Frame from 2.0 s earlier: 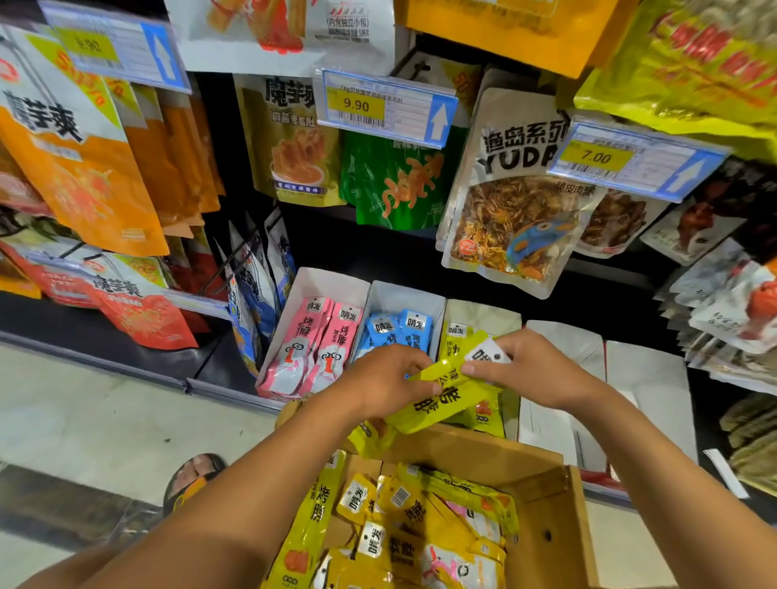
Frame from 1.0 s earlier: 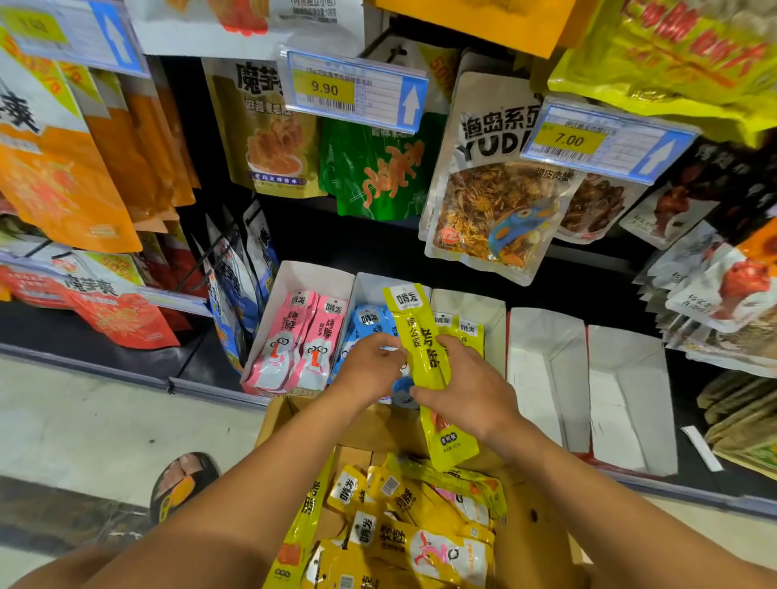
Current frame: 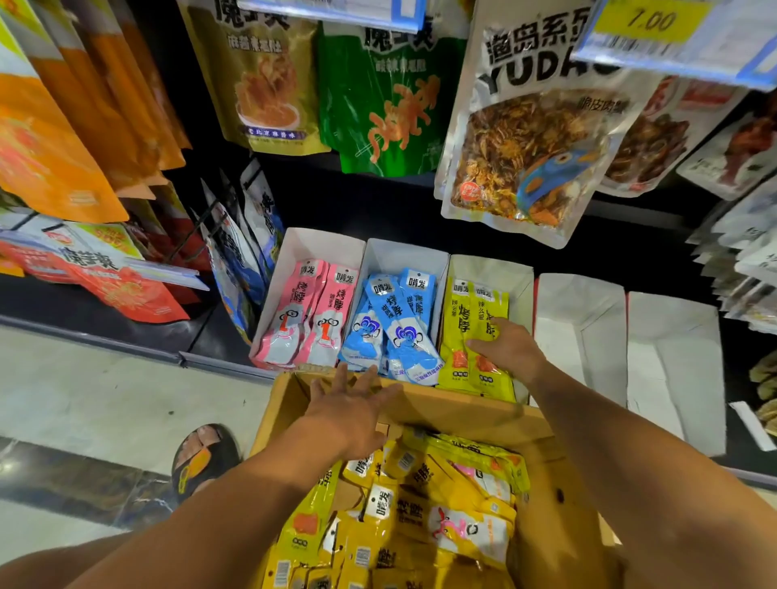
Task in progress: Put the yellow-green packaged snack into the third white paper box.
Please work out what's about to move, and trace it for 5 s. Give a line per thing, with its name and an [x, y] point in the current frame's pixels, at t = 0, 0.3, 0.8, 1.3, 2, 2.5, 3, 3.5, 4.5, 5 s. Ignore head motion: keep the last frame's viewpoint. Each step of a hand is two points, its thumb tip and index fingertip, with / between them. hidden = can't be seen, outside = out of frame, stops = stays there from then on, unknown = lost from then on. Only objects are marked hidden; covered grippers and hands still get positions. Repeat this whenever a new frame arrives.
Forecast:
yellow-green snack packet: [313, 508] [313, 508] [313, 508] [313, 508] [312, 475] [313, 480] [311, 482] [335, 472] [329, 377] [330, 366]
brown cardboard box: [425, 498] [425, 498] outside [414, 569] [422, 529] [426, 526] [439, 529] [426, 525] stops
left hand: [385, 433]/[399, 378] [373, 438]/[395, 384] [270, 518]/[266, 445] [252, 546]/[237, 471] [252, 537]/[239, 467] [252, 537]/[236, 469] [254, 538]/[239, 469] [303, 474]/[305, 455] [336, 361]/[339, 355] [335, 356]/[335, 348]
right hand: [463, 340]/[493, 320] [466, 354]/[492, 325] [397, 461]/[408, 412] [326, 540]/[335, 497] [295, 513]/[313, 495] [314, 495]/[317, 490] [332, 488]/[332, 486] [356, 466]/[359, 463] [437, 481]/[416, 462] [449, 478]/[441, 458]

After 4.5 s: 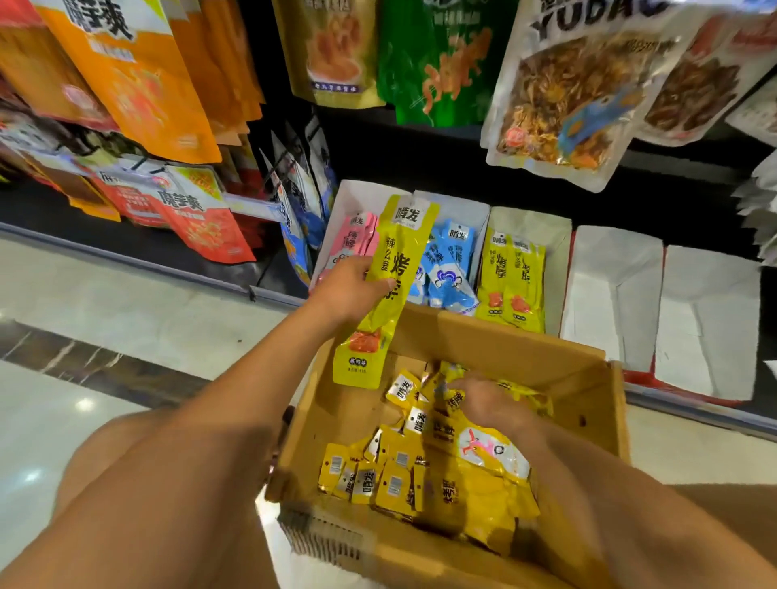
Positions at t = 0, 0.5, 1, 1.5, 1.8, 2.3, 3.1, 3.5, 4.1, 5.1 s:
yellow-green snack packet: [386, 291] [386, 284] [394, 286] [423, 306] [424, 318] [424, 299] [421, 288] [429, 288] [454, 294] [527, 285]
yellow-green snack packet: [510, 391] [502, 387] [492, 357] [466, 336] [464, 322] [495, 289] [500, 279] [500, 275] [504, 268] [504, 268]
left hand: [393, 276]/[394, 274] [392, 274]/[391, 270] [410, 268]/[386, 249] [461, 297]/[435, 276] [454, 306]/[453, 289] [437, 284]/[429, 274] [425, 283]/[420, 266] [434, 280]/[431, 267] [439, 290]/[464, 279] [443, 317]/[448, 290]
right hand: [469, 401]/[451, 387] [480, 402]/[473, 387] [510, 351]/[498, 324] [521, 295]/[503, 285] [490, 290]/[488, 273] [503, 297]/[507, 301] [489, 295]/[512, 267] [497, 292]/[507, 267] [457, 293]/[455, 292] [534, 282]/[537, 287]

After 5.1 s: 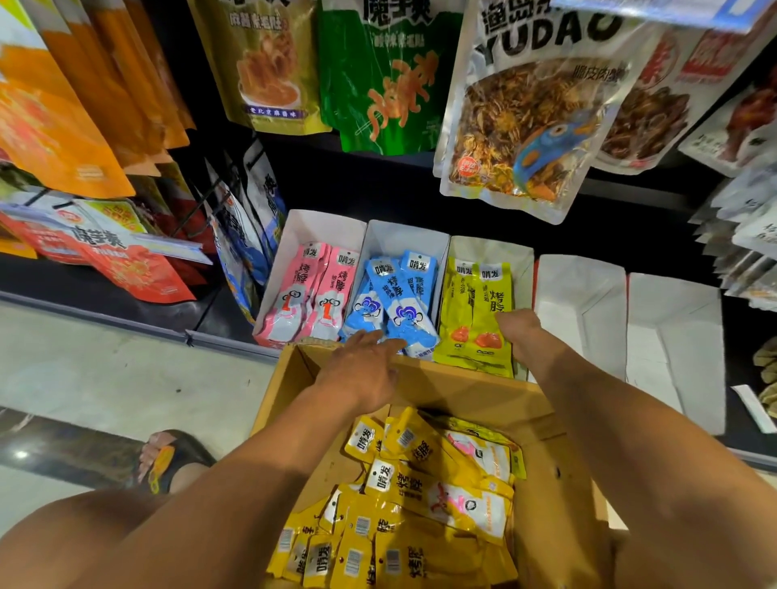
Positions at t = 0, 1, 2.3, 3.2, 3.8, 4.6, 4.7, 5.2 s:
yellow-green snack packet: [492, 318] [494, 311] [494, 308] [509, 333] stops
yellow-green snack packet: [480, 434] [480, 434] [480, 434] [480, 434] [469, 430] [472, 409] [472, 397] [451, 355]
left hand: [397, 367]/[404, 333] [395, 369]/[406, 333] [382, 407]/[383, 349] [402, 417]/[382, 355] [397, 422]/[380, 353] [448, 387]/[440, 362] [459, 384]/[454, 362] [441, 341]/[432, 339]
right hand: [498, 315]/[503, 320] [466, 332]/[485, 304] [454, 341]/[461, 308] [486, 438]/[479, 433] [462, 450]/[450, 432] [511, 378]/[487, 372] [522, 362]/[493, 354] [459, 361]/[460, 318]

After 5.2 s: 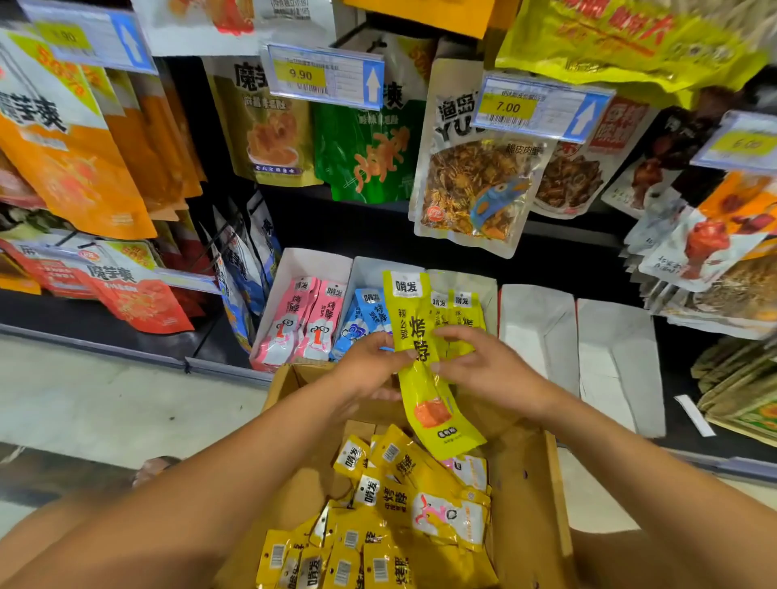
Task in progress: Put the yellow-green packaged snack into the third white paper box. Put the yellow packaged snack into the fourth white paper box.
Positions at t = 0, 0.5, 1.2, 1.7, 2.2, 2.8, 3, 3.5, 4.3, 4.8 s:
yellow-green snack packet: [424, 362] [463, 336] [475, 337] [444, 330] stops
yellow snack packet with pink cartoon: [419, 567] [419, 567] [419, 567] [419, 567] [419, 567] [419, 567] [419, 567] [410, 575] outside [410, 491]
brown cardboard box: [407, 492] [407, 492] [407, 492] [407, 492] [407, 492] [407, 492] [403, 510] [410, 501] [413, 505] [404, 501]
left hand: [416, 353]/[409, 353] [394, 376]/[398, 352] [375, 414]/[382, 365] [371, 416]/[382, 366] [366, 415]/[380, 369] [337, 532]/[334, 491] outside/[319, 563] [314, 588]/[314, 579] [321, 583]/[313, 572] [317, 519]/[328, 503]
right hand: [430, 366]/[430, 332] [463, 352]/[473, 318] [473, 374]/[497, 351] [444, 353]/[453, 329] [453, 358]/[465, 337] [427, 488]/[425, 458] [425, 552]/[416, 539] outside/[397, 553] [414, 554]/[411, 547] [424, 455]/[407, 458]

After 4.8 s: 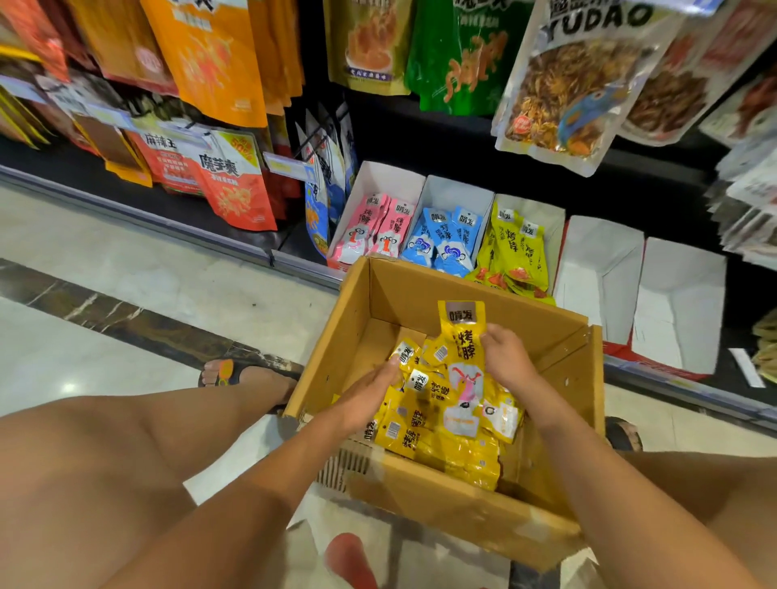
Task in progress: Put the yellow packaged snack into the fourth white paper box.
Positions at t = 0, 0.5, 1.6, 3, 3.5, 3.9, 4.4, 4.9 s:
yellow snack packet with pink cartoon: [464, 368] [398, 356] [366, 338] [468, 255] [492, 242] [483, 240] [480, 232] [515, 240]
yellow snack packet with pink cartoon: [443, 447] [443, 447] [432, 448] [626, 257] [589, 205] [555, 200] [559, 204] [638, 232]
left hand: [398, 354]/[400, 357] [405, 359]/[406, 368] [371, 355]/[358, 346] [491, 255]/[493, 244] [524, 224]/[522, 222] [513, 235]/[512, 222] [501, 224]/[509, 218] [526, 233]/[536, 235]
right hand: [483, 336]/[467, 339] [430, 321]/[417, 324] [429, 447]/[429, 445] [557, 234]/[544, 252] [546, 227]/[540, 225] [534, 230]/[529, 233] [532, 251]/[534, 250] [614, 267]/[615, 262]

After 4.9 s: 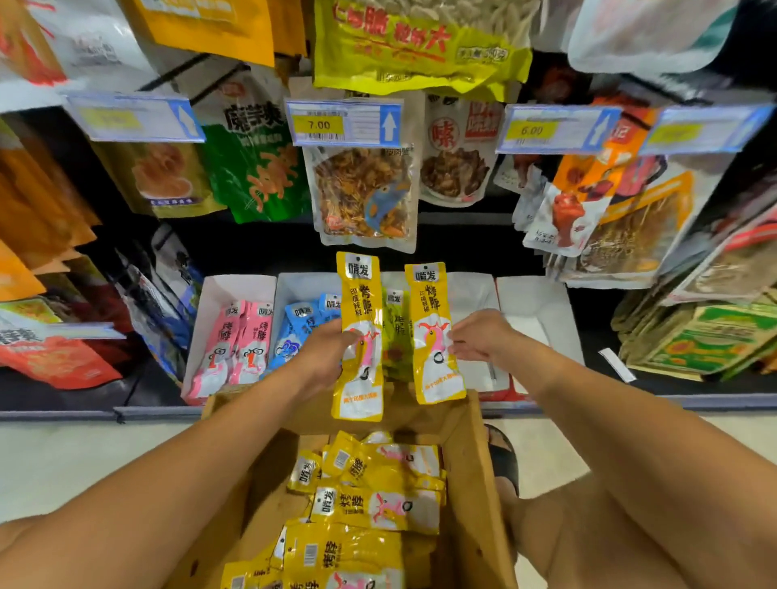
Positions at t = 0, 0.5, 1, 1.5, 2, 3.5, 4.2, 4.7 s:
yellow snack packet with pink cartoon: [359, 336] [378, 339] [377, 341] [377, 341] [380, 329] [465, 343] [468, 348] [465, 359]
yellow snack packet with pink cartoon: [433, 333] [455, 324] [435, 338] [437, 341] [424, 332] stops
left hand: [361, 332]/[373, 330] [373, 338]/[382, 344] [373, 340]/[381, 341] [370, 338]/[380, 339] [375, 330]/[382, 327] [370, 353]/[370, 335] [371, 354]/[369, 337] [342, 379]/[343, 354]
right hand: [456, 339]/[455, 333] [472, 321]/[477, 329] [447, 367]/[450, 347] [452, 365]/[444, 347] [379, 351]/[385, 318] [464, 386]/[464, 352] [479, 382]/[467, 361] [445, 333]/[452, 322]

